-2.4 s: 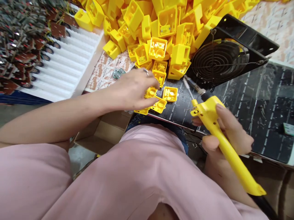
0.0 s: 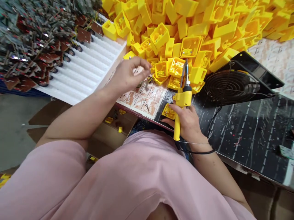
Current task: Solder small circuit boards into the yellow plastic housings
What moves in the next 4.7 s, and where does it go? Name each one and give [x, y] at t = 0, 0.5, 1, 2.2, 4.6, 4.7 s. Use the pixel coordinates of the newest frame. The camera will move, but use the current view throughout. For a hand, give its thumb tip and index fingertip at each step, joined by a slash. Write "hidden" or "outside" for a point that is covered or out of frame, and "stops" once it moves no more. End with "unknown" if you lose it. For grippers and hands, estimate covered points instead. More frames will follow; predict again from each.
yellow soldering gun: [182, 103] [232, 138] hidden [208, 148] [238, 150] [231, 137]
green circuit board with wires: [146, 82] [159, 72] [151, 69] hidden hidden hidden
left hand: [153, 69]/[154, 71] [168, 55]/[158, 58] [157, 49]/[145, 50] [165, 102]/[160, 105] [163, 107]/[157, 110] [163, 107]/[157, 110]
right hand: [166, 116]/[169, 105] [217, 142]/[249, 114] unknown

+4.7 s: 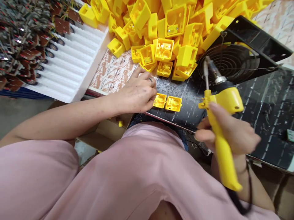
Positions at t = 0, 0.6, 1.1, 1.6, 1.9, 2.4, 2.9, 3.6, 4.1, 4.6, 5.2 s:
yellow soldering gun: [221, 122] [202, 75] [152, 75] [157, 79] [160, 80] [179, 70] [223, 129] [198, 133] [212, 138] [209, 133] [194, 130]
yellow plastic housing: [174, 104] [172, 88] hidden hidden hidden [161, 89] [162, 94] stops
green circuit board with wires: hidden [140, 90] [138, 91] [140, 91] [143, 91] [144, 98] [144, 102] hidden hidden [141, 103] hidden
green circuit board with wires: hidden hidden hidden [127, 72] [125, 68] [121, 63] stops
left hand: [153, 97]/[148, 100] [140, 73]/[145, 73] [130, 87]/[130, 86] [115, 53]/[117, 64] [120, 61]/[123, 59] [150, 86]/[154, 87] [151, 90]/[154, 92] [153, 91]/[152, 92] [152, 91]/[150, 93] [155, 87]/[155, 89] [158, 86]/[156, 90]
right hand: [186, 125]/[196, 113] [173, 98]/[174, 85] [136, 98]/[141, 81] [144, 94]/[144, 83] [147, 94]/[145, 85] [168, 87]/[162, 78] [204, 125]/[231, 90] [178, 119]/[186, 124] [188, 121]/[196, 123] [188, 119]/[202, 110] [180, 114]/[189, 120]

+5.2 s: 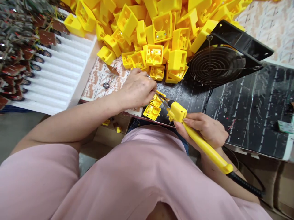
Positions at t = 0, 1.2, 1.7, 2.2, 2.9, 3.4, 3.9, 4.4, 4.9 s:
yellow soldering gun: [192, 133] [234, 132] [240, 130] [211, 105] [177, 96] [178, 100] [192, 118] [212, 144] [202, 144]
yellow plastic housing: [154, 54] [154, 54] [154, 54] [154, 97] [157, 105] [157, 108] stops
green circuit board with wires: [113, 70] [113, 70] [113, 70] [113, 70] [128, 76] [131, 102] [143, 109] hidden hidden
left hand: [152, 91]/[151, 94] [154, 116]/[166, 105] [151, 93]/[154, 88] [165, 107]/[157, 106] [124, 80]/[131, 67] [125, 94]/[129, 87] [147, 101]/[147, 103] [151, 102]/[151, 104] [152, 102]/[151, 105]
right hand: [177, 117]/[185, 123] [211, 119]/[236, 107] [217, 123]/[261, 109] [188, 113]/[191, 105] [157, 113]/[160, 103] [159, 117]/[162, 106] unknown

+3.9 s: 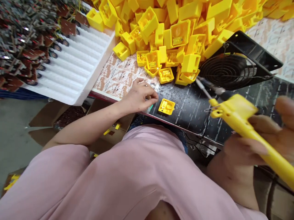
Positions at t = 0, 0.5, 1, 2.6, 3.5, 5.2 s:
yellow soldering gun: [201, 118] [220, 144] [210, 143] [220, 145] [217, 145] [219, 112]
yellow plastic housing: [166, 75] [166, 75] [166, 75] [166, 75] [166, 75] [172, 102]
left hand: [156, 99]/[155, 101] [159, 100]/[159, 103] [160, 101]/[159, 103] [159, 105]/[159, 108] [158, 105]/[154, 106] [173, 102]/[172, 92]

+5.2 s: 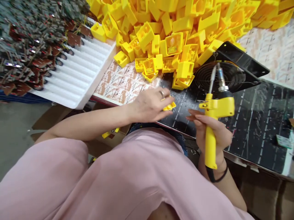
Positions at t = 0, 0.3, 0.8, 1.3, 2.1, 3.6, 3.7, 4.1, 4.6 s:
yellow soldering gun: [214, 115] [184, 101] [193, 106] [192, 108] [177, 101] [187, 105] stops
yellow plastic housing: [169, 106] [166, 104] [175, 109] [174, 111] hidden [173, 111] [173, 111] hidden hidden
yellow plastic housing: [150, 67] [152, 69] [158, 100] [161, 103] [163, 106] stops
yellow plastic housing: [150, 76] [146, 80] [139, 85] [132, 82] [146, 99] [149, 103] stops
green circuit board with wires: hidden hidden hidden hidden hidden outside outside [121, 55] [124, 60]
left hand: [170, 106]/[169, 95] [155, 76]/[155, 59] [149, 90]/[150, 75] [168, 106]/[162, 86] [141, 103]/[156, 94] outside outside [117, 43]/[113, 31] [87, 18]/[86, 8]
right hand: [191, 122]/[193, 115] [159, 115]/[169, 102] [172, 116]/[176, 108] [172, 118]/[176, 110] [163, 113]/[166, 104] [175, 106]/[174, 101] [175, 106]/[174, 101] stops

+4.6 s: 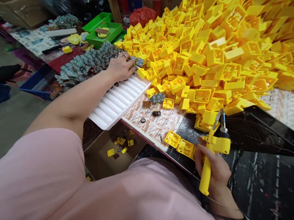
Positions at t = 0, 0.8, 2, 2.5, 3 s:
yellow soldering gun: [212, 152] [217, 157] stops
green circuit board with wires: [137, 62] [137, 72] [146, 98] stops
green circuit board with wires: hidden hidden [113, 54] [117, 54] [122, 54]
left hand: [139, 68]/[139, 61] [141, 59]/[139, 69] [113, 50]/[116, 54] unknown

